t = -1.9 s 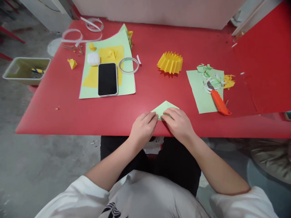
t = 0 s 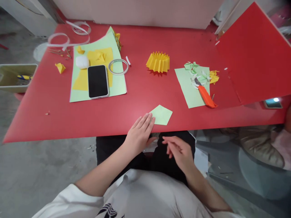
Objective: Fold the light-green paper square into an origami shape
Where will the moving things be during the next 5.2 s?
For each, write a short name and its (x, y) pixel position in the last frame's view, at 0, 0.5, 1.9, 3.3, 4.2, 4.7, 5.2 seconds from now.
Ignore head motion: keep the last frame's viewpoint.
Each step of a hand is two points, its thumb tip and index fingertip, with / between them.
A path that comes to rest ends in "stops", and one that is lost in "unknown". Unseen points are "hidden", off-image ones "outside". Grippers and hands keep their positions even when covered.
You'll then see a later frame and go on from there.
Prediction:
folded light-green origami paper: (161, 115) (163, 130) (146, 114) (143, 117) (144, 118) (144, 119) (146, 117)
left hand: (156, 135)/(155, 118) (147, 144)/(149, 133) (153, 138)/(153, 129) (142, 131)/(140, 118) (144, 131)/(144, 120) (141, 132)/(144, 123) (140, 129)/(133, 113)
right hand: (168, 142)/(162, 137) (158, 134)/(158, 146) (150, 112)/(150, 121) (150, 125)/(152, 117) (150, 122)/(153, 122) (147, 129)/(148, 114) (144, 124)/(144, 115)

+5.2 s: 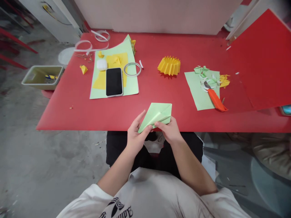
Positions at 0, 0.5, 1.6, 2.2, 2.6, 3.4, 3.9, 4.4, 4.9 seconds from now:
folded light-green origami paper: (157, 115) (158, 115) (172, 83) (170, 90) (170, 90) (158, 99) (157, 97) (161, 98) (157, 93)
left hand: (151, 125)/(144, 111) (153, 123)/(152, 121) (161, 97)/(160, 94) (154, 106)/(152, 95) (158, 104)/(146, 92) (157, 107)/(156, 107) (153, 106)/(155, 108) (155, 111)/(157, 111) (152, 110)/(153, 107)
right hand: (155, 121)/(155, 113) (156, 118)/(156, 118) (164, 87)/(167, 81) (165, 91)/(169, 82) (164, 92)/(166, 84) (163, 93)/(164, 97) (156, 100)/(155, 99) (163, 94)/(164, 94) (158, 99)/(158, 96)

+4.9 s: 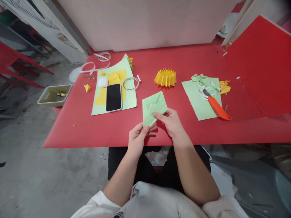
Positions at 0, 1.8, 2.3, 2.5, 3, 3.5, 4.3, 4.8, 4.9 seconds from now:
folded light-green origami paper: (153, 108) (151, 120) (150, 120) (150, 120) (145, 117) (145, 116) (147, 113) stops
left hand: (149, 125)/(151, 121) (146, 122)/(148, 127) (146, 123)/(148, 126) (146, 123)/(148, 126) (140, 118)/(143, 124) (140, 117)/(144, 122) (140, 116)/(148, 118) (143, 118)/(149, 123) (142, 119)/(151, 121)

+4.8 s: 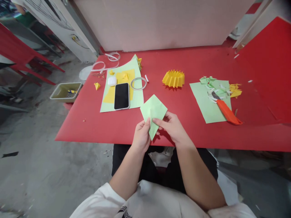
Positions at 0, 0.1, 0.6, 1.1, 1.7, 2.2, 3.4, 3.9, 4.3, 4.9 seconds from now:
folded light-green origami paper: (153, 112) (155, 111) (162, 106) (162, 104) (163, 102) (162, 103) (163, 105) (152, 109) (155, 117) (156, 116)
left hand: (151, 117)/(156, 123) (151, 118)/(158, 121) (154, 122)/(145, 111) (154, 116)/(152, 114) (157, 122)/(159, 116) (148, 121)/(144, 109) (160, 130)/(146, 113) (159, 122)/(158, 118) (161, 128)/(163, 130) (159, 125)/(161, 126)
right hand: (153, 120)/(153, 116) (155, 117)/(154, 116) (161, 110)/(160, 108) (159, 112)/(158, 109) (161, 109)/(161, 112) (162, 110)/(160, 108) (164, 109)/(163, 107) (155, 116)/(153, 114) (161, 112)/(163, 113) (158, 117)/(158, 118)

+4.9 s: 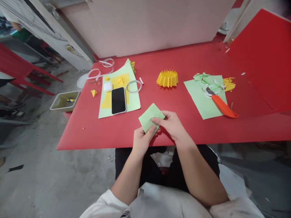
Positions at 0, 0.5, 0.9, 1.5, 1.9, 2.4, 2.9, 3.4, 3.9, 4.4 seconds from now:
folded light-green origami paper: (151, 117) (157, 114) (162, 116) (161, 116) (162, 116) (164, 118) (166, 122) (168, 120) stops
left hand: (156, 125)/(158, 126) (148, 126)/(144, 117) (171, 136)/(160, 119) (175, 140)/(163, 121) (172, 140)/(162, 121) (159, 146)/(153, 126) (165, 131)/(162, 124) (166, 131)/(163, 121) (164, 131)/(164, 121) (163, 129)/(164, 122)
right hand: (153, 118)/(154, 119) (163, 113)/(164, 103) (166, 116)/(169, 101) (163, 117)/(160, 119) (164, 118)/(162, 117) (168, 113)/(166, 111) (167, 116)/(164, 114) (171, 114)/(169, 118) (171, 118)/(168, 118) (174, 116)/(167, 118)

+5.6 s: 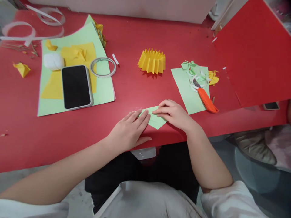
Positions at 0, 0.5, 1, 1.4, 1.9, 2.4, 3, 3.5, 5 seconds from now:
folded light-green origami paper: (155, 117) (155, 117) (151, 117) (151, 118) (150, 118) (150, 118) (149, 117) (153, 116) (155, 117)
left hand: (150, 136)/(150, 116) (151, 138)/(151, 116) (148, 138)/(146, 117) (149, 138)/(145, 118) (150, 139)/(145, 118) (149, 139)/(146, 118) (148, 135)/(138, 110) (156, 144)/(152, 116) (156, 141)/(152, 116)
right hand: (159, 113)/(152, 114) (160, 113)/(153, 113) (155, 115)/(148, 113) (154, 114)/(147, 114) (156, 115)/(146, 116) (155, 115)/(146, 116) (154, 114)/(145, 116) (160, 112)/(153, 113) (158, 114)/(152, 114)

